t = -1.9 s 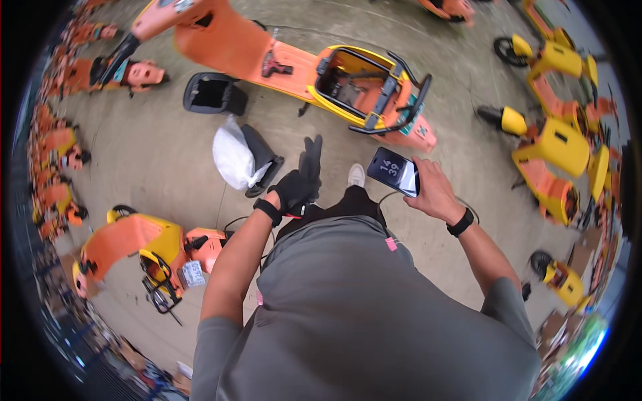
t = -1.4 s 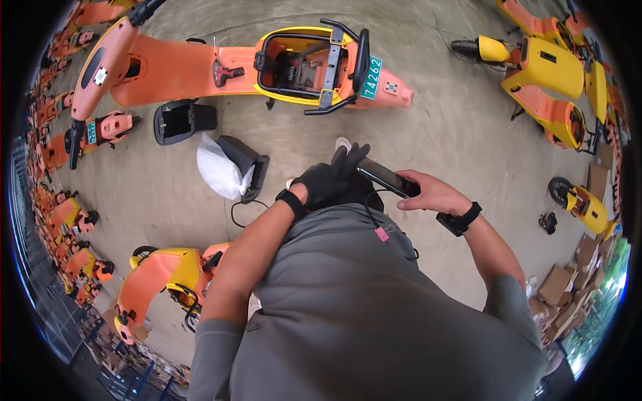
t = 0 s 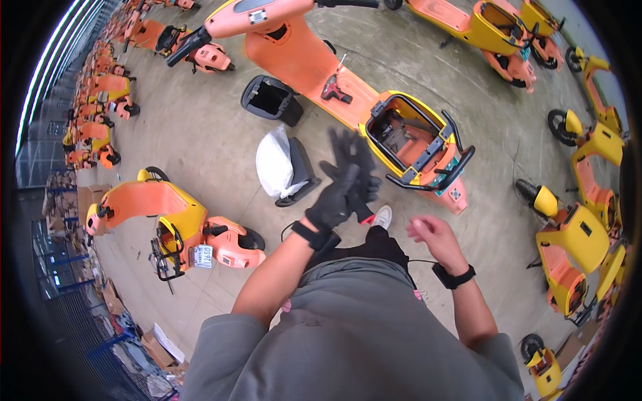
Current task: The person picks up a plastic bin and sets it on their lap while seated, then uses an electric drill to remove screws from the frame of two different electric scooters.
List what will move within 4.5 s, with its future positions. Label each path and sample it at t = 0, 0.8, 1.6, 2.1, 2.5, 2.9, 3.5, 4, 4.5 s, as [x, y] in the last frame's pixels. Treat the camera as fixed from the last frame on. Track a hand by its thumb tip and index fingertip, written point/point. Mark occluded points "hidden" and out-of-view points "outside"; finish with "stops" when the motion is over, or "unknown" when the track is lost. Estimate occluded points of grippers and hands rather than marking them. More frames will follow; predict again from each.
left hand: [350, 167]/[373, 169] [221, 175]/[232, 167] [255, 157]/[256, 159] [270, 126]/[265, 123] [284, 123]/[284, 130] [263, 112]/[263, 106] [255, 139]/[257, 143] [275, 144]/[277, 146] [273, 155]/[276, 156]
right hand: [416, 222]/[409, 221] [256, 186]/[251, 179] [248, 157]/[245, 150] [269, 119]/[273, 125] [286, 100]/[282, 100] [252, 99]/[249, 106] [239, 112]/[238, 113] [267, 113]/[272, 118] [273, 141]/[275, 142]

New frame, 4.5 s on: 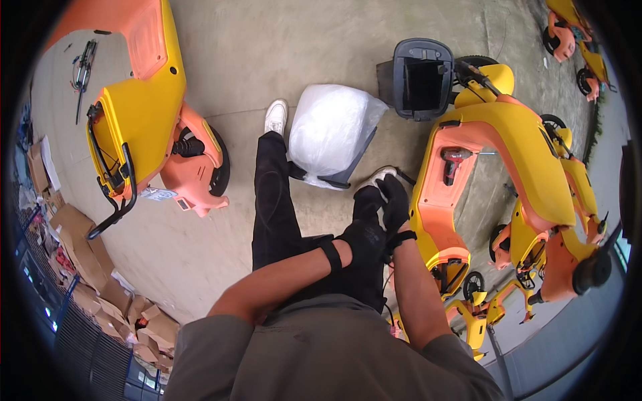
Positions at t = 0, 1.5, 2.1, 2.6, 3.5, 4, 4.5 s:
scooter seat wrapped in white plastic: [334, 133] [339, 151] [321, 198] [326, 176] [342, 183] stops
dark gray plastic bin: [421, 79] [421, 79] [421, 79] [421, 79] [413, 71] [374, 113] [372, 113]
left hand: [386, 244]/[382, 234] [315, 158]/[310, 148] [367, 115]/[362, 98] [386, 107]/[382, 87] [405, 109]/[408, 97] [351, 154]/[362, 138] [385, 94]/[385, 86]
right hand: [387, 180]/[383, 175] [356, 136]/[357, 118] [340, 197]/[334, 177] [345, 196]/[345, 188] [414, 158]/[419, 153] [404, 146]/[413, 142] [425, 154]/[433, 150]

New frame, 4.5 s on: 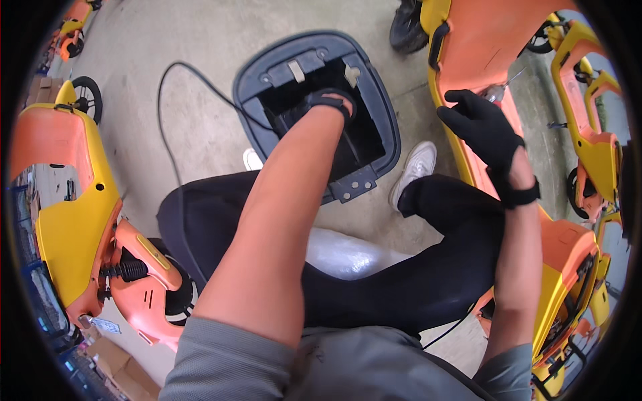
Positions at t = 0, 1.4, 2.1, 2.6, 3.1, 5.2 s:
red and gray cordless drill: [492, 96] [492, 96] [492, 96] [486, 110] [564, 117] [562, 316]
left hand: [343, 97]/[339, 90] [322, 128]/[319, 128] [327, 136]/[325, 132] [332, 125]/[332, 121] [330, 119]/[336, 117] unknown
right hand: [441, 112]/[449, 102] [497, 136]/[495, 106] [501, 128]/[511, 124] [483, 132]/[495, 119] [553, 123]/[549, 129] [524, 347]/[535, 279]

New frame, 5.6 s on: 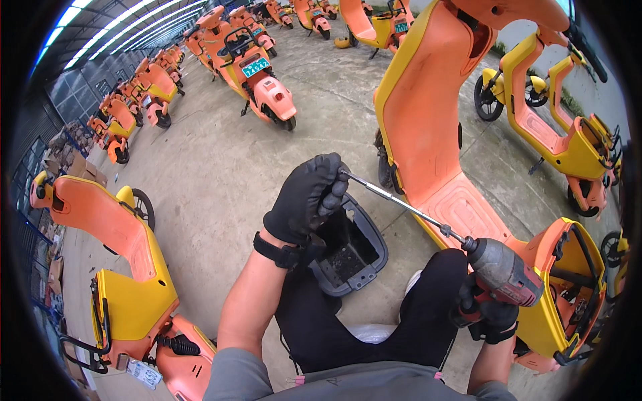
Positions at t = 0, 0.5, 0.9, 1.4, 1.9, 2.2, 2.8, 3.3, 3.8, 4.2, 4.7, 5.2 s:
red and gray cordless drill: [502, 276] [505, 282] [505, 278] [557, 252] [556, 171] [550, 154] [543, 142] [547, 139] [551, 139] [555, 132] [552, 203] [519, 263]
left hand: [332, 158]/[339, 174] [343, 165]/[344, 178] [334, 141]/[357, 168] [361, 97]/[373, 96] [433, 36]/[396, 26] [448, 56]/[408, 40] [444, 55]/[404, 38] [446, 55]/[406, 38] [445, 55]/[408, 37] [446, 55]/[410, 40] [390, 89]/[381, 80] [364, 169]/[373, 172]
right hand: [485, 309]/[474, 269] [484, 310]/[478, 276] [489, 311]/[476, 270] [541, 279]/[527, 244] [543, 187]/[534, 159] [539, 170]/[530, 143] [532, 158]/[522, 132] [535, 158]/[528, 139] [540, 161]/[530, 139] [546, 156]/[535, 132] [539, 228]/[529, 196] [508, 290]/[499, 263]

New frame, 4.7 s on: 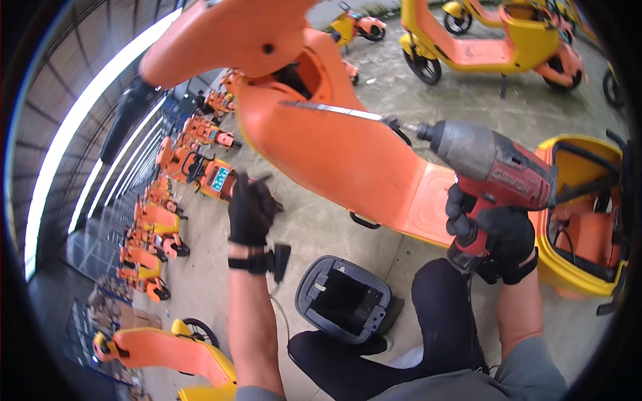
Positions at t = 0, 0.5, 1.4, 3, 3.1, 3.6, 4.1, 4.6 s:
red and gray cordless drill: [494, 170] [494, 253] [480, 269] [488, 283] [488, 282] [479, 268] [525, 204] [490, 133]
left hand: [274, 182]/[268, 176] [309, 246]/[321, 242] [313, 250]/[321, 241] [303, 246]/[317, 250] [303, 246]/[317, 250] [282, 237]/[317, 237] [216, 179]/[237, 179] [242, 92]/[230, 106]
right hand: [480, 222]/[456, 185] [487, 293]/[471, 265] [469, 308]/[461, 275] [496, 272]/[476, 272] [498, 268]/[476, 271] [472, 309]/[454, 280] [513, 243]/[489, 211] [473, 163]/[455, 133]

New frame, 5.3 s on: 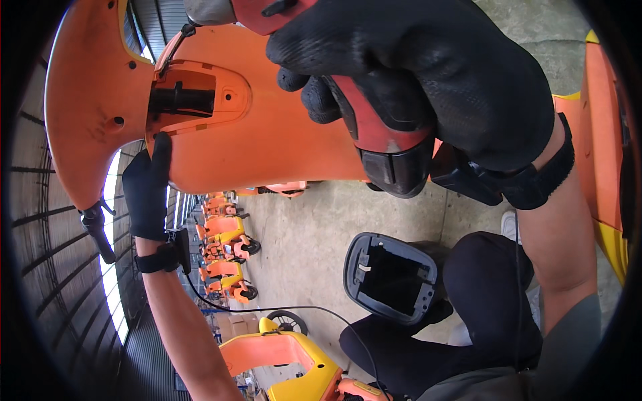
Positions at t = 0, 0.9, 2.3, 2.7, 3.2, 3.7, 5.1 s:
red and gray cordless drill: [326, 35] [321, 37] [277, 41] [261, 45] [431, 27] [569, 223] [463, 119]
left hand: [159, 158]/[163, 132] [166, 143]/[160, 155] [170, 142]/[167, 156] [174, 141]/[169, 157] [173, 134]/[173, 149] [306, 256]/[312, 244] [332, 290]/[359, 277]
right hand: outside/[319, 50] outside/[303, 19] [238, 21]/[263, 48] [229, 52]/[253, 73] [411, 106]/[365, 80] [534, 290]/[522, 205] [474, 138]/[480, 113]

